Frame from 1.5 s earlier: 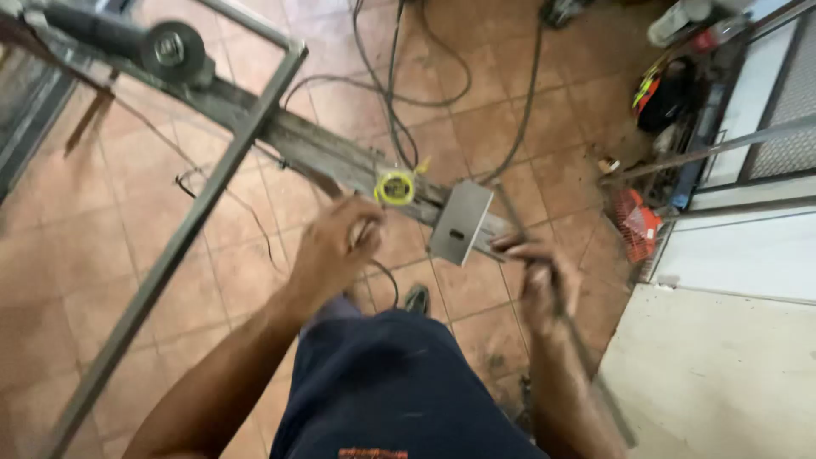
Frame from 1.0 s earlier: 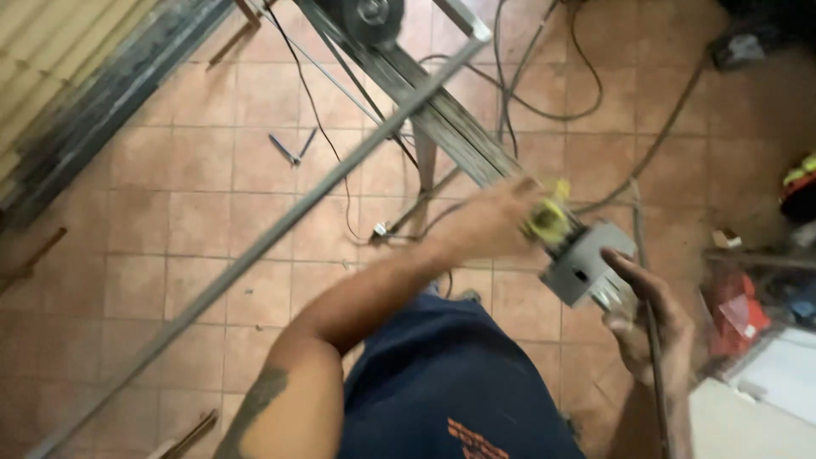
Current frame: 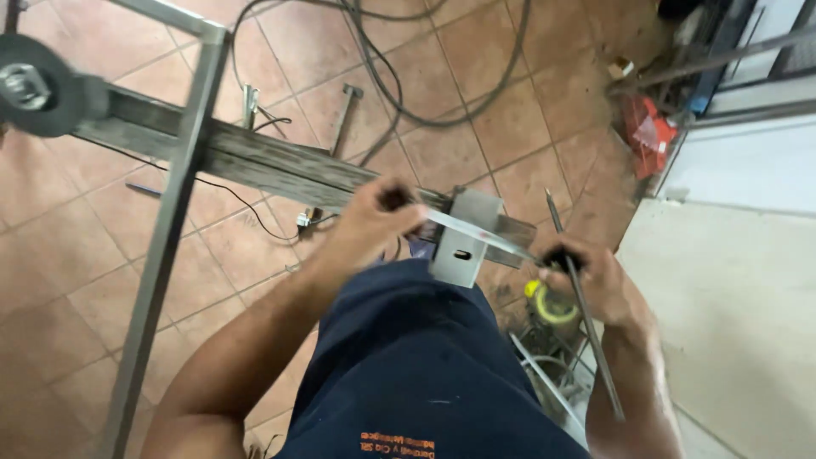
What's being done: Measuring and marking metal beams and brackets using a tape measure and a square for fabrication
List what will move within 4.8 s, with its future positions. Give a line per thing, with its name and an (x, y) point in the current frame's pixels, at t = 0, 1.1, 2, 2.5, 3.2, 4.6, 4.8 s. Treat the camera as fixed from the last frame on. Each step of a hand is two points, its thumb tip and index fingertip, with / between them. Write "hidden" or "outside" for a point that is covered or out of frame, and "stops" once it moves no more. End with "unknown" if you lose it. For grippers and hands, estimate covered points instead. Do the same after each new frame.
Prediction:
yellow tape measure: (552, 301) (572, 282) (627, 269) (640, 270) (564, 253) (540, 243) (541, 242)
long pointed metal scriber rod: (585, 310) (593, 295) (639, 283) (653, 283) (570, 246) (546, 236) (547, 237)
left hand: (424, 212)/(419, 203) (399, 160)/(419, 171) (294, 124)/(309, 135) (290, 123)/(304, 136) (386, 167)/(391, 188) (459, 194)/(450, 197) (460, 196)/(450, 198)
right hand: (537, 277)/(540, 262) (539, 250)/(534, 255) (597, 240)/(603, 232) (613, 243)/(619, 234) (543, 227)/(550, 221) (523, 217)/(528, 214) (524, 217)/(530, 215)

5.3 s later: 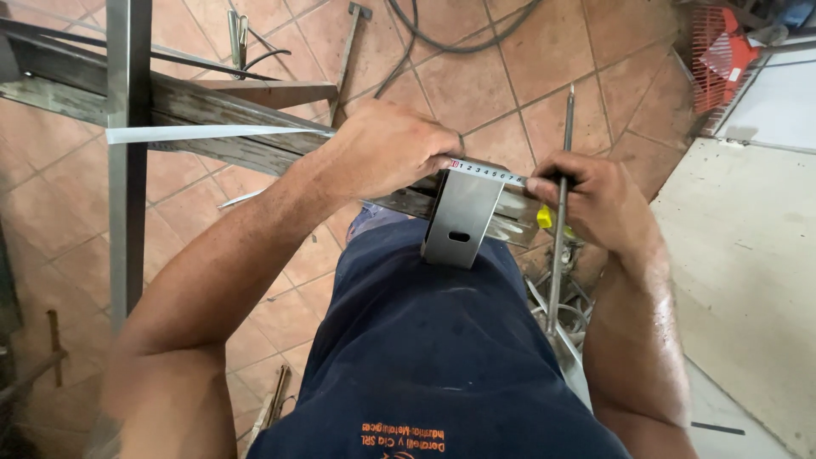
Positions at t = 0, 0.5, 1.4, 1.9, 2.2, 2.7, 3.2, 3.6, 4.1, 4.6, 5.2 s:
yellow tape measure: (551, 219) (547, 202) (520, 167) (514, 168) (519, 168) (515, 168) (505, 164) (493, 160) stops
long pointed metal scriber rod: (561, 214) (566, 205) (533, 243) (523, 276) (526, 286) (519, 300) (599, 280) (606, 264) (611, 282) stops
left hand: (448, 162)/(439, 164) (446, 163)/(435, 164) (445, 163)/(434, 164) (446, 164)/(434, 169) (437, 164)/(428, 167) (438, 165)/(429, 166) (428, 160)/(438, 165) stops
right hand: (531, 187)/(530, 186) (530, 178)/(517, 171) (538, 241)/(489, 219) (459, 268)/(448, 247) (458, 246)/(439, 210) (449, 245)/(440, 219) (486, 196)/(490, 188) (471, 200)/(487, 198) (469, 193)/(482, 195) stops

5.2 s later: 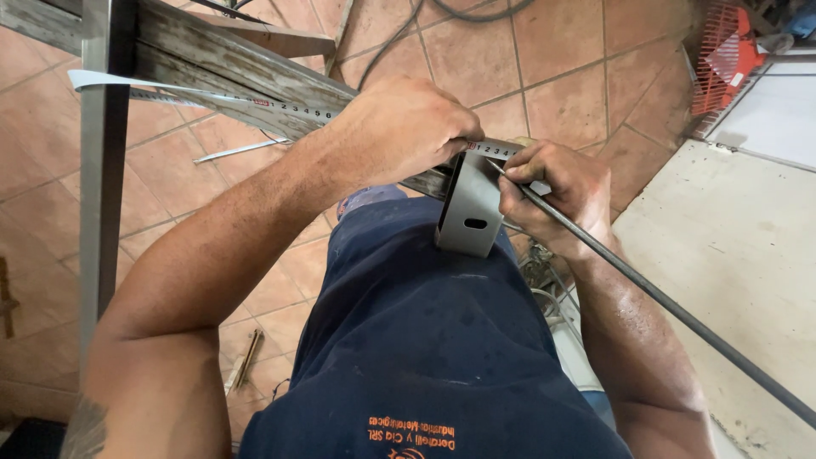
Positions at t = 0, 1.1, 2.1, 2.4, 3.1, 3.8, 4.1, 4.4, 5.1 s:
yellow tape measure: (525, 143) hidden hidden hidden hidden hidden hidden hidden (556, 157)
long pointed metal scriber rod: (648, 287) (648, 280) (646, 282) (646, 284) (647, 279) (647, 281) (648, 281) (648, 282) (714, 185)
left hand: (458, 141)/(460, 148) (458, 140)/(451, 149) (455, 141)/(455, 148) (456, 141)/(450, 151) (452, 144)/(451, 150) (455, 144)/(448, 150) (456, 141)/(449, 148) (453, 143)/(441, 150) (465, 148)/(449, 147)
right hand: (500, 181)/(518, 183) (504, 175)/(517, 181) (501, 177)/(515, 182) (500, 177)/(514, 184) (500, 175)/(517, 182) (501, 177)/(516, 187) (500, 177)/(515, 188) (499, 176)/(514, 185) (529, 167)/(526, 133)

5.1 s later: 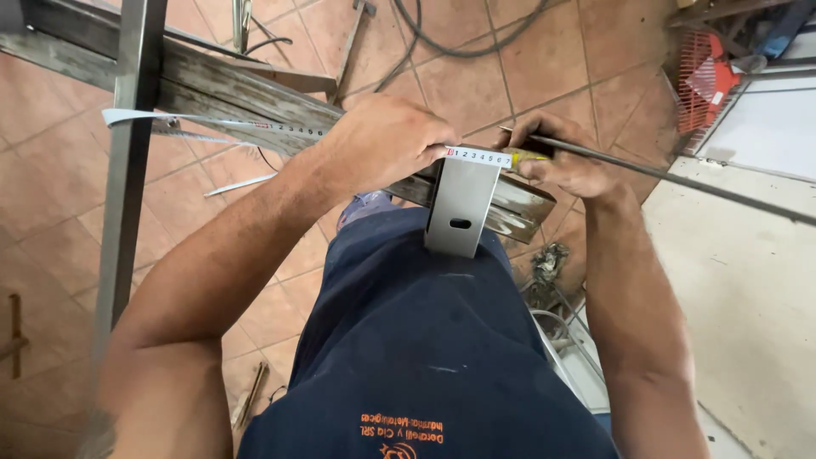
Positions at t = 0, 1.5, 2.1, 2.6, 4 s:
yellow tape measure: (527, 161) (535, 250) (537, 247) (538, 252) (531, 242)
long pointed metal scriber rod: (669, 177) (563, 355) (563, 358) (562, 355) (531, 266)
steel box bracket with oval slot: (463, 204) (468, 177) stops
left hand: (444, 155)/(430, 155) (414, 200)/(397, 198) (418, 202)/(404, 198) stops
right hand: (504, 171)/(500, 142) (525, 244)/(534, 237) (525, 242)/(539, 233) (519, 254)/(541, 231) (480, 266)/(509, 222)

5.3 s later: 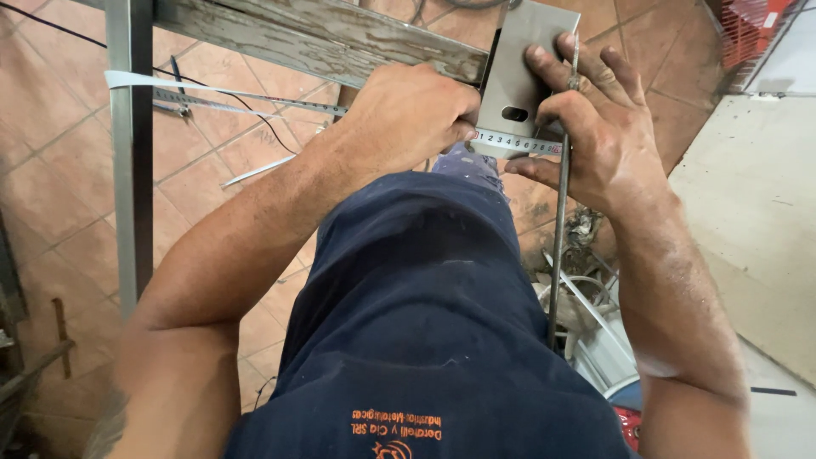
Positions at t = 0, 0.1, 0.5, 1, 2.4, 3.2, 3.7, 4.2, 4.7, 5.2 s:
long pointed metal scriber rod: (564, 185) (563, 186) (561, 187) (731, 185) (645, 228) (643, 226) (642, 232) (641, 232) (642, 232) (644, 223)
right hand: (503, 161)/(547, 118) (502, 159)/(548, 118) (500, 155)/(544, 122) (699, 104)/(680, 22) (502, 170)/(517, 167) (502, 167)/(518, 168) (501, 165)/(517, 167) (498, 169)/(517, 168) (497, 168)/(516, 168) (503, 163)/(519, 167)

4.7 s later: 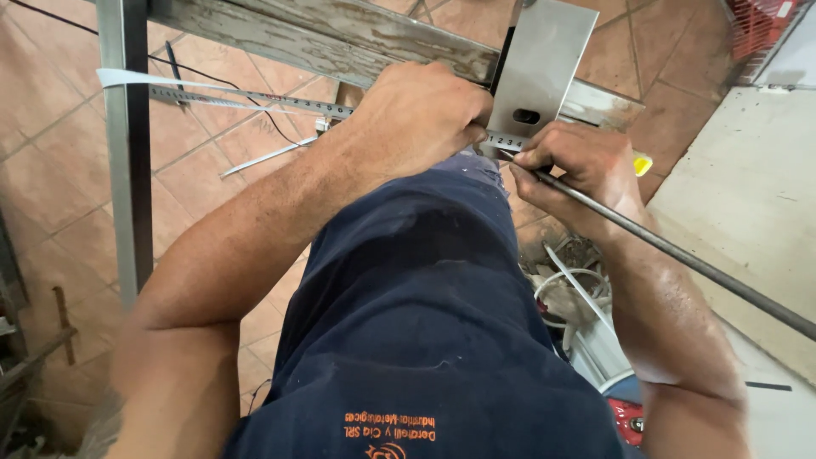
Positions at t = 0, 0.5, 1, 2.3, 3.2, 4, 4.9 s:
yellow tape measure: (640, 164) (642, 165) (640, 165) (599, 188) (636, 356) (684, 437) outside
long pointed metal scriber rod: (657, 242) (659, 233) (660, 231) (726, 236) (763, 419) outside outside
left hand: (476, 130)/(458, 124) (478, 128)/(457, 126) (478, 132)/(456, 129) (579, 240)/(564, 231) (563, 363)/(563, 360) (602, 416)/(600, 410) outside
right hand: (507, 172)/(527, 172) (513, 167)/(530, 171) (508, 172)/(526, 171) (598, 163)/(594, 146) (642, 341)/(682, 318) (688, 428)/(723, 432) outside

